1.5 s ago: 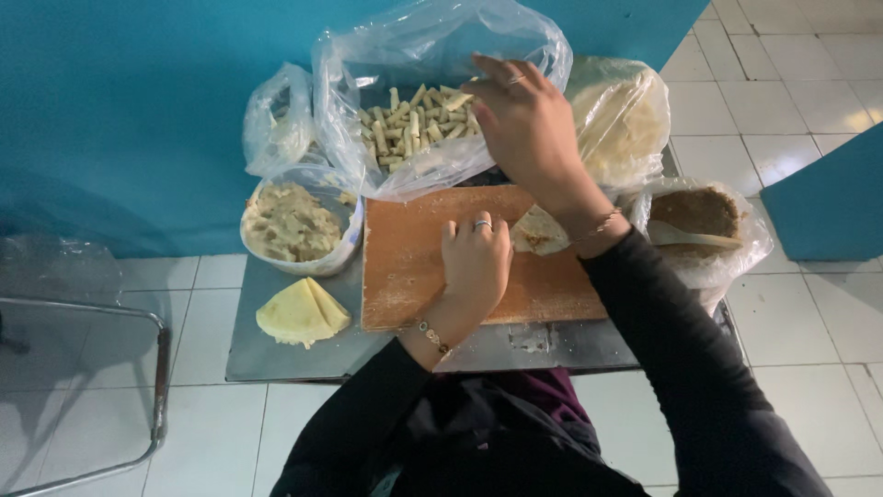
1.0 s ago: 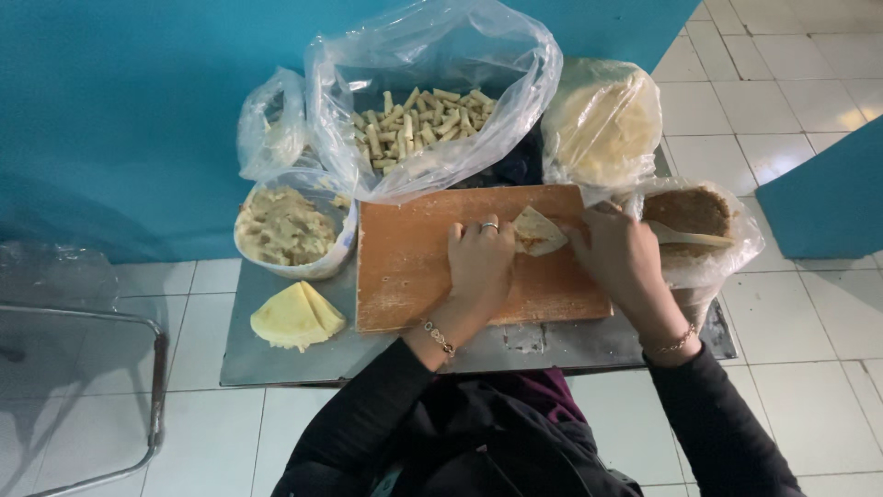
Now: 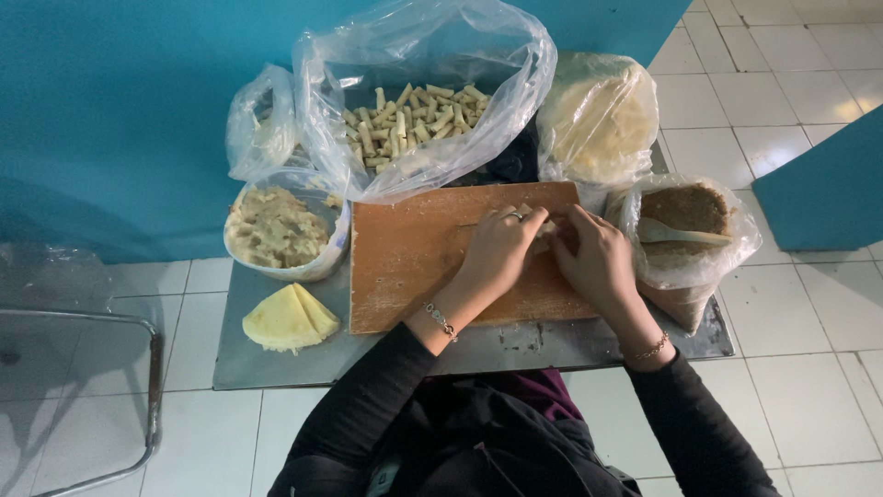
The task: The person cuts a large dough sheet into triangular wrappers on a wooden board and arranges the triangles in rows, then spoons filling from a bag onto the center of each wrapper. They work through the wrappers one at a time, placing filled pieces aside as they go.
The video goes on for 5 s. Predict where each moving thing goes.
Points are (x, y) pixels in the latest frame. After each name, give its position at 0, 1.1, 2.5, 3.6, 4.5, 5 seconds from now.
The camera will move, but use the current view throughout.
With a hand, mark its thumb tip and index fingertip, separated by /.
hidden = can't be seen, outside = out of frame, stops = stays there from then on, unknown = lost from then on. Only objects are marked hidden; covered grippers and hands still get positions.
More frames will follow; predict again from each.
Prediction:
filled dough wrapper roll: (542, 229) (532, 229) (527, 225) (525, 214) stops
left hand: (526, 232)/(542, 212) (509, 238)/(510, 240) (522, 231)/(526, 215) (520, 229)/(515, 224) (518, 232)/(516, 227) (509, 225)/(507, 224)
right hand: (553, 235)/(558, 214) (543, 256)/(539, 196) (536, 233)/(545, 217) (534, 233)/(541, 223) (535, 236)/(534, 229) (541, 234)/(535, 222)

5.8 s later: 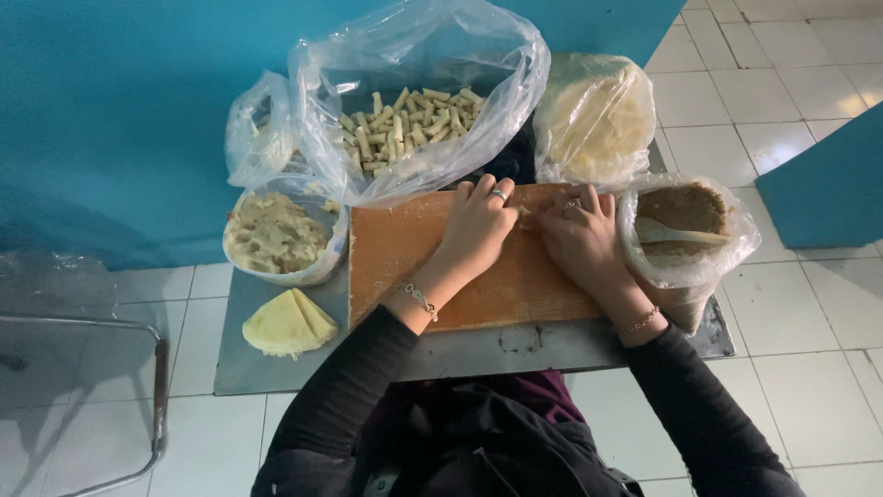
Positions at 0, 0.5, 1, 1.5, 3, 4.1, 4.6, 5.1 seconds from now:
small stack of yellow wrappers: (287, 324) (287, 324) (287, 324) (287, 324) (390, 303) (451, 337) (445, 339) (452, 327)
left hand: (501, 222)/(503, 226) (508, 222)/(502, 226) (502, 204)/(517, 185) (268, 314)/(277, 288) (387, 298)/(376, 286) (472, 342)/(454, 295) (464, 343)/(447, 303) (468, 348)/(460, 296)
right hand: (541, 228)/(533, 220) (546, 235)/(531, 218) (542, 229)/(528, 204) (533, 203)/(522, 178) (416, 348)/(413, 330) (488, 337)/(480, 333) (488, 350)/(479, 338) (488, 336)/(481, 329)

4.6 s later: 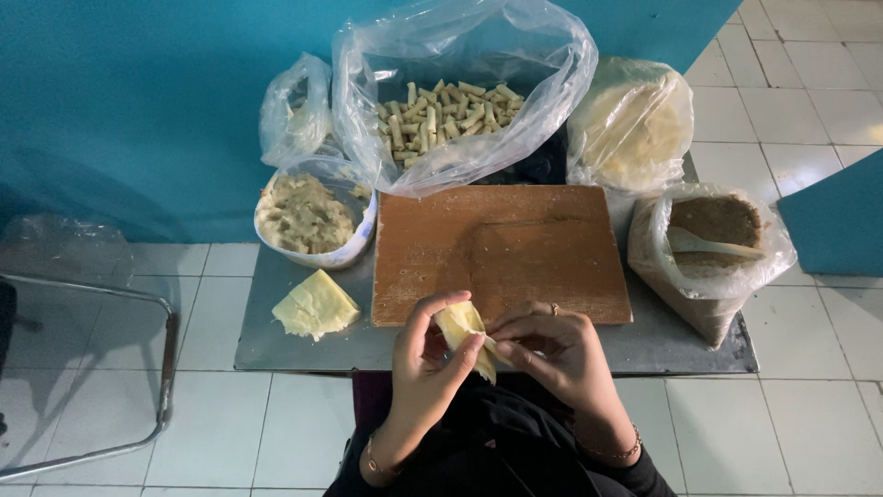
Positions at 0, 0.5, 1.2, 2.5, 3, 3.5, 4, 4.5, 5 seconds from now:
small stack of yellow wrappers: (464, 333) (471, 321) (441, 316) (484, 317) (480, 316) (452, 314) (438, 308) (448, 311) (479, 323)
triangular dough wrapper: hidden hidden (635, 239) (589, 293) stops
triangular dough wrapper: hidden hidden hidden hidden hidden (547, 290) (505, 281) stops
left hand: (480, 338)/(466, 297) (483, 344)/(480, 292) (441, 322)/(428, 277) (478, 324)/(473, 294) (487, 338)/(485, 292) (450, 323)/(444, 292) (430, 320)/(427, 294) (451, 314)/(450, 295) (490, 346)/(488, 298)
right hand: (503, 348)/(494, 336) (504, 334)/(497, 326) (638, 258)/(640, 250) (546, 328)/(550, 306) (502, 337)/(509, 315) (571, 283)/(565, 278) (504, 306)/(506, 299) (499, 319)/(499, 303) (501, 331)/(501, 316)

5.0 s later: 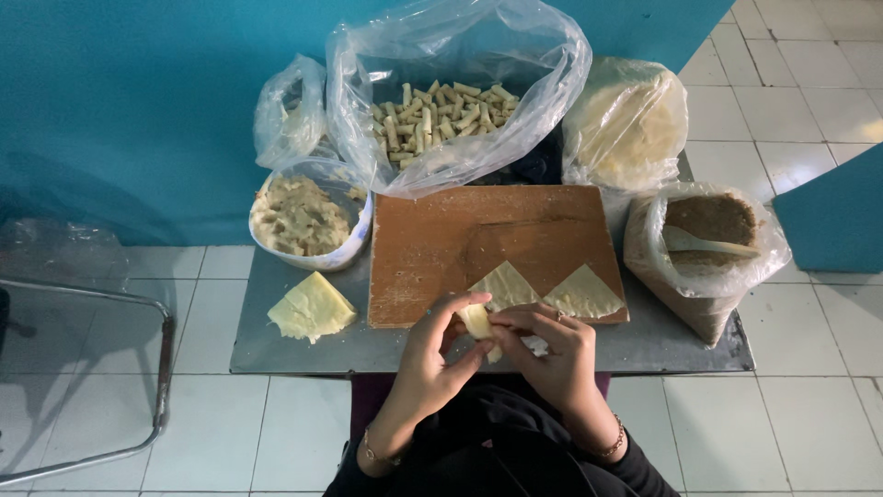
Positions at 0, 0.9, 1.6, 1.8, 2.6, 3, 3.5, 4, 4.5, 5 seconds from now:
small stack of yellow wrappers: (476, 324) (472, 328) (478, 330) (479, 334) (363, 301) (365, 300) (392, 296) (462, 310) (418, 295) (420, 297)
triangular dough wrapper: hidden hidden hidden hidden (454, 254) (424, 284) stops
triangular dough wrapper: hidden hidden hidden hidden hidden hidden hidden hidden (557, 269) (536, 225)
left hand: (488, 347)/(485, 298) (500, 351)/(476, 294) (487, 344)/(481, 302) (479, 340)/(475, 299) (346, 306)/(325, 280) (347, 304)/(328, 280) (391, 300)/(369, 277) (463, 320)/(454, 284) (407, 302)/(392, 283) (403, 299)/(387, 282)
right hand: (499, 331)/(499, 317) (488, 352)/(490, 320) (499, 352)/(494, 346) (507, 339)/(504, 337) (467, 291)/(458, 277) (419, 313)/(421, 306) (453, 306)/(444, 284) (480, 328)/(478, 310) (578, 270)/(564, 258) (542, 236)/(544, 240)

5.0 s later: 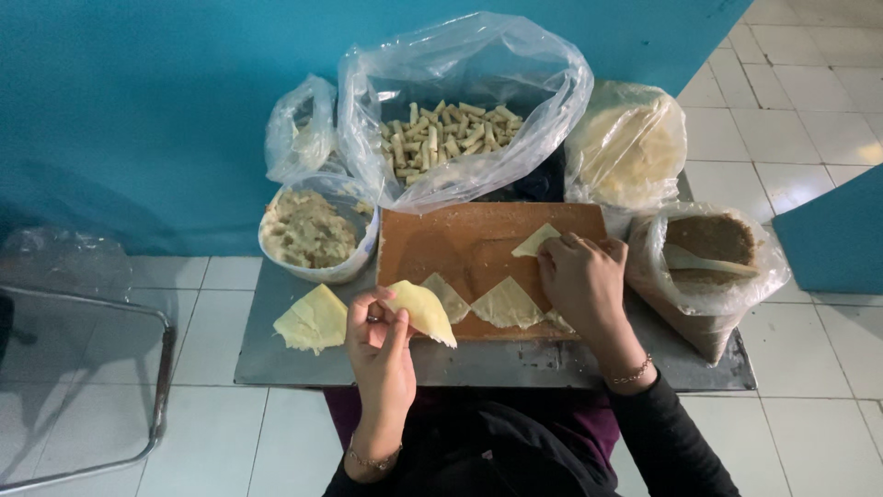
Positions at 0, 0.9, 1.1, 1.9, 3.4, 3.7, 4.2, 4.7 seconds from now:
small stack of yellow wrappers: (422, 311) (485, 332) (490, 333) (487, 348) (485, 345) (485, 347) (489, 336) (478, 334)
left hand: (406, 313)/(390, 295) (478, 349)/(480, 309) (491, 349)/(479, 307) (483, 340)/(465, 308) (493, 351)/(474, 307) (494, 352)/(476, 311) (467, 335)/(451, 301) (482, 337)/(470, 289)
right hand: (543, 252)/(546, 256) (503, 349)/(507, 329) (511, 352)/(502, 344) (504, 360)/(491, 340) (499, 361)/(499, 331) (499, 359)/(501, 327) (526, 334)/(534, 305) (500, 350)/(500, 329)

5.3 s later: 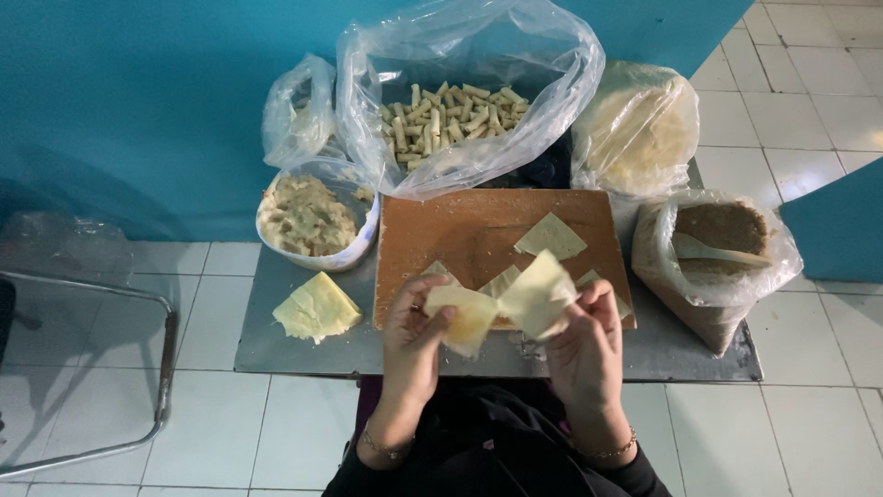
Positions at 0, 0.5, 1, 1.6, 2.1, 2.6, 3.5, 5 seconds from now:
small stack of yellow wrappers: (462, 316) (417, 299) (351, 302) (327, 311) (319, 307) stops
triangular dough wrapper: (538, 294) (523, 317) (479, 193) (458, 236) (451, 235) (469, 232) stops
left hand: (454, 313)/(443, 281) (407, 300)/(405, 278) (345, 291)/(344, 277) (310, 297)/(306, 283) (305, 281)/(291, 267) (309, 296)/(297, 280) (410, 316)/(418, 299) (433, 323)/(440, 298)
right hand: (572, 309)/(583, 297) (545, 303)/(549, 296) (496, 222)/(473, 208) (487, 251)/(469, 226) (472, 247)/(451, 236) (375, 233)/(352, 213) (484, 293)/(446, 259) (478, 296)/(466, 276)

